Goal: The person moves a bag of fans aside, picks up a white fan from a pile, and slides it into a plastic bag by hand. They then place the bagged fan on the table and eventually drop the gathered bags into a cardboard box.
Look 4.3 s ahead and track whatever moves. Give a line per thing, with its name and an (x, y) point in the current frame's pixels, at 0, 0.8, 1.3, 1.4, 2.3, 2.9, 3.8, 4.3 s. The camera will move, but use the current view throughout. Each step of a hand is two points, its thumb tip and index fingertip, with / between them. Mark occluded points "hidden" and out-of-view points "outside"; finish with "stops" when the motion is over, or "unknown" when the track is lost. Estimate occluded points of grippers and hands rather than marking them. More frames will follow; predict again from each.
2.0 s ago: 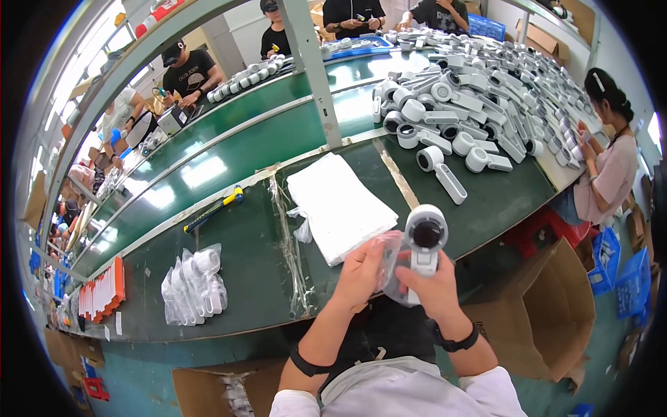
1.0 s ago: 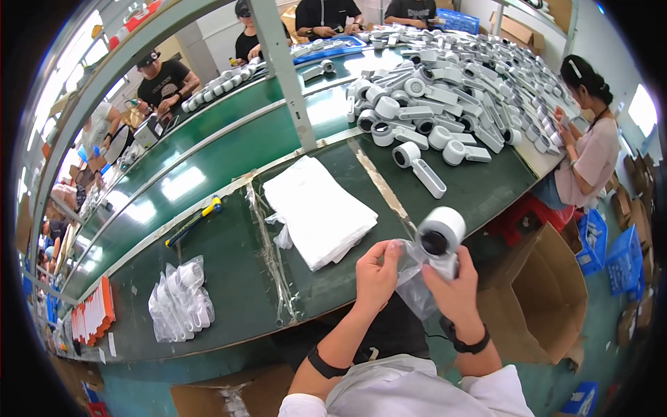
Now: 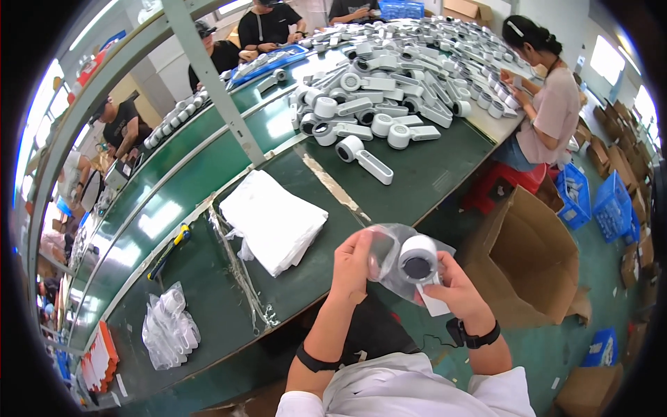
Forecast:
white handheld fan: (423, 272) (312, 288) (315, 299) (303, 301) (245, 323) (243, 294) (221, 330) (146, 364)
clear plastic bag: (400, 261) (193, 296) (178, 277) (192, 288) (205, 304) (213, 284) (224, 320) (145, 363)
left hand: (370, 233)/(382, 231) (176, 259)/(175, 261) (193, 260)/(198, 266) (208, 275)/(214, 279) (213, 312)/(219, 306) (254, 318)/(248, 311) (218, 330)/(220, 317) (160, 369)/(151, 373)
right hand: (425, 285)/(420, 257) (317, 303)/(306, 298) (317, 315)/(308, 305) (305, 317)/(296, 305) (246, 331)/(234, 306) (243, 307)/(243, 276) (255, 316)/(253, 312) (272, 315)/(272, 313)

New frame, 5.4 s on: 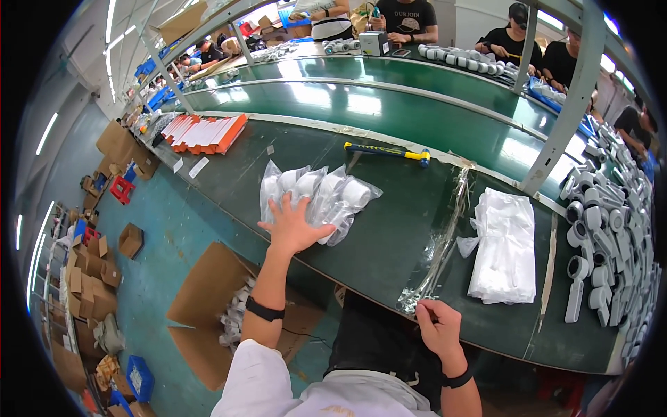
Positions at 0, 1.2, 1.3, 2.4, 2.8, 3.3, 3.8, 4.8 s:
white handheld fan: (271, 197) (271, 191) (271, 191) (274, 193) (273, 192) (273, 191) (275, 189) (284, 184)
clear plastic bag: (271, 194) (272, 189) (271, 189) (274, 190) (273, 189) (273, 189) (275, 187) (284, 182)
bunch of bagged white fans: (320, 203) (322, 197) (321, 197) (322, 197) (322, 196) (324, 196) (325, 195) (331, 189)
left hand: (331, 230)/(304, 201) (327, 229)/(302, 200) (325, 228)/(301, 199) (323, 231)/(319, 208) (324, 230)/(317, 196) (326, 225)/(302, 194) (336, 222)/(310, 203) (337, 217)/(317, 203)

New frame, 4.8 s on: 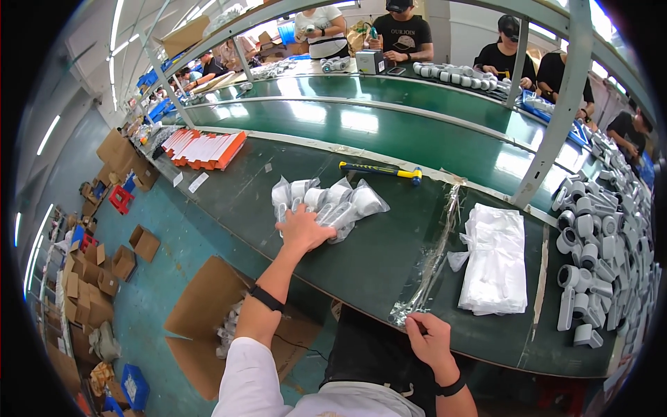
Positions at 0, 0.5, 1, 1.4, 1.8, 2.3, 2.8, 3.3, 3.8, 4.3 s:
white handheld fan: (281, 201) (277, 201) (234, 202) (161, 292) hidden hidden hidden hidden hidden hidden
clear plastic bag: (281, 199) (276, 198) (232, 201) (159, 291) hidden hidden hidden hidden hidden hidden
bunch of bagged white fans: (327, 206) (324, 202) (281, 191) (185, 267) (212, 316) (220, 328) (227, 338) (225, 317) hidden hidden
left hand: (332, 234)/(313, 220) (331, 230)/(308, 218) (292, 228)/(267, 216) (205, 293)/(179, 292) (225, 322)/(215, 329) (233, 330)/(222, 336) (237, 339)/(227, 342) (201, 305)/(197, 306) (341, 243)/(341, 235) (345, 217)/(357, 223)
right hand: (408, 320)/(410, 317) (408, 320)/(411, 316) (410, 321)/(411, 319) (420, 322)/(420, 321) (431, 316)/(430, 315) (436, 309)/(442, 311) (446, 307)/(456, 310) (422, 312)/(425, 316) (443, 356)/(446, 349) (475, 357)/(474, 353)

